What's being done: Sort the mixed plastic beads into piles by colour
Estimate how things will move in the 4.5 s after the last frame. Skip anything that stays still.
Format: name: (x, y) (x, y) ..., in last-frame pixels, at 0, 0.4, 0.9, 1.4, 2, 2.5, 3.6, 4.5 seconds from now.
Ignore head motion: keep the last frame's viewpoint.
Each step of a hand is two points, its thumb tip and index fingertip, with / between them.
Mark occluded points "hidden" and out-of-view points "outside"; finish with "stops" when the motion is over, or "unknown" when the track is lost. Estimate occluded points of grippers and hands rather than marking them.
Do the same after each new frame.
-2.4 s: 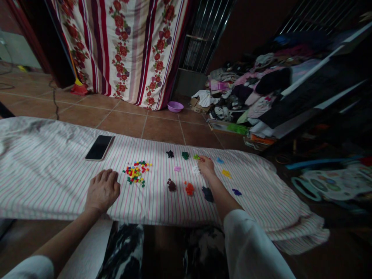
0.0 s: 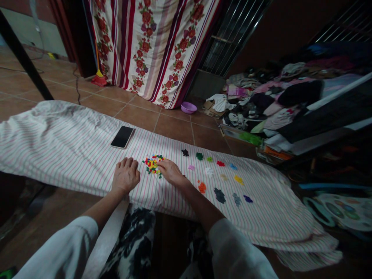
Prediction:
small red bead: hidden hidden (156, 162) (162, 162) (197, 157) (218, 158) hidden hidden
right hand: (160, 167)/(155, 167) (158, 166)/(156, 167) (158, 166)/(155, 166) (162, 164)/(159, 165) (197, 161)/(194, 156) (218, 160)/(215, 157) (214, 158)/(207, 155) (181, 161)/(175, 160)

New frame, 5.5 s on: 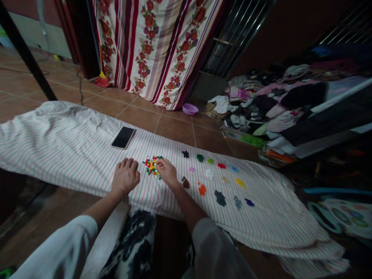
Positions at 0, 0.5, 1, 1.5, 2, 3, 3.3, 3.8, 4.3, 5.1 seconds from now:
small red bead: (158, 162) (163, 161) (167, 161) (172, 160) (168, 159) (221, 162) (218, 159) hidden hidden hidden
right hand: (158, 166)/(155, 164) (162, 162)/(163, 161) unknown

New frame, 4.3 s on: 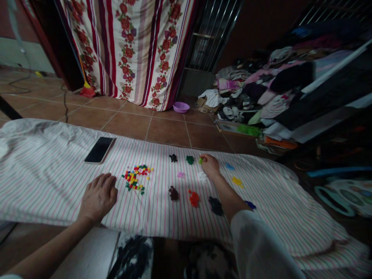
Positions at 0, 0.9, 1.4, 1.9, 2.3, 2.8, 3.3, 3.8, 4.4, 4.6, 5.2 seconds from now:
right hand: (205, 160)/(199, 158) (206, 159)/(203, 153) (214, 160)/(213, 157) unknown

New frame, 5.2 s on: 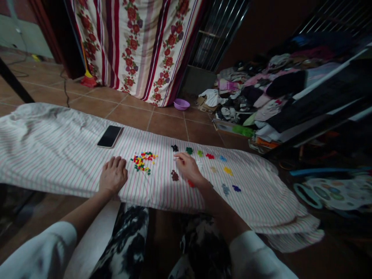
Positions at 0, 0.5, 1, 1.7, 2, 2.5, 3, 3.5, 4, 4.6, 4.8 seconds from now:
small dark green bead: (149, 173) hidden hidden hidden hidden hidden hidden (152, 174) (169, 166) (186, 157) (195, 151)
left hand: (124, 168)/(125, 162) (130, 181)/(129, 167) (130, 184)/(130, 170) (131, 184)/(130, 170) (131, 184)/(130, 170) (127, 172)/(125, 165) (129, 172)/(125, 164) (128, 174)/(127, 167) stops
right hand: (179, 160)/(173, 158) (153, 178)/(148, 173) (150, 179)/(147, 169) (146, 175)/(147, 172) (148, 173)/(149, 173) (152, 173)/(151, 174) (153, 174)/(152, 174) (154, 178)/(152, 174) unknown

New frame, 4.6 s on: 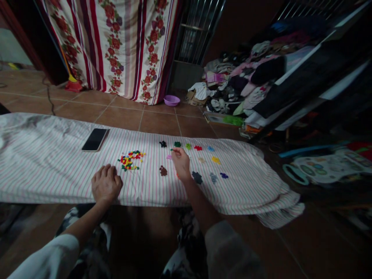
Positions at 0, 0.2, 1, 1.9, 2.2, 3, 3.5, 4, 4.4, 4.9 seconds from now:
small dark green bead: (172, 150) (182, 145) hidden hidden hidden hidden hidden hidden hidden hidden
small dark green bead: (138, 168) (138, 168) (138, 168) (138, 168) (138, 168) (140, 166) (142, 160) (175, 141) hidden hidden
right hand: (173, 152)/(172, 150) (183, 147)/(181, 146) (181, 143)/(179, 143) (157, 153)/(153, 152) (139, 167)/(136, 165) (142, 169)/(139, 166) (145, 162)/(141, 160) (178, 142)/(174, 140) (182, 140)/(178, 139) (180, 141)/(175, 141)

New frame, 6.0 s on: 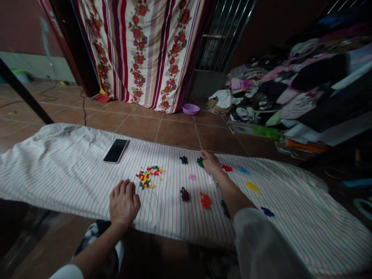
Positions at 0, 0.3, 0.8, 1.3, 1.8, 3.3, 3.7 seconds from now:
small dark green bead: hidden hidden hidden (157, 167) (158, 168) (182, 161) (207, 160)
right hand: (205, 158)/(198, 153) (186, 156)/(180, 153) (161, 173)/(157, 170) (160, 167)/(155, 166) (162, 170)/(156, 168) (183, 164)/(179, 160) (209, 162)/(205, 158)

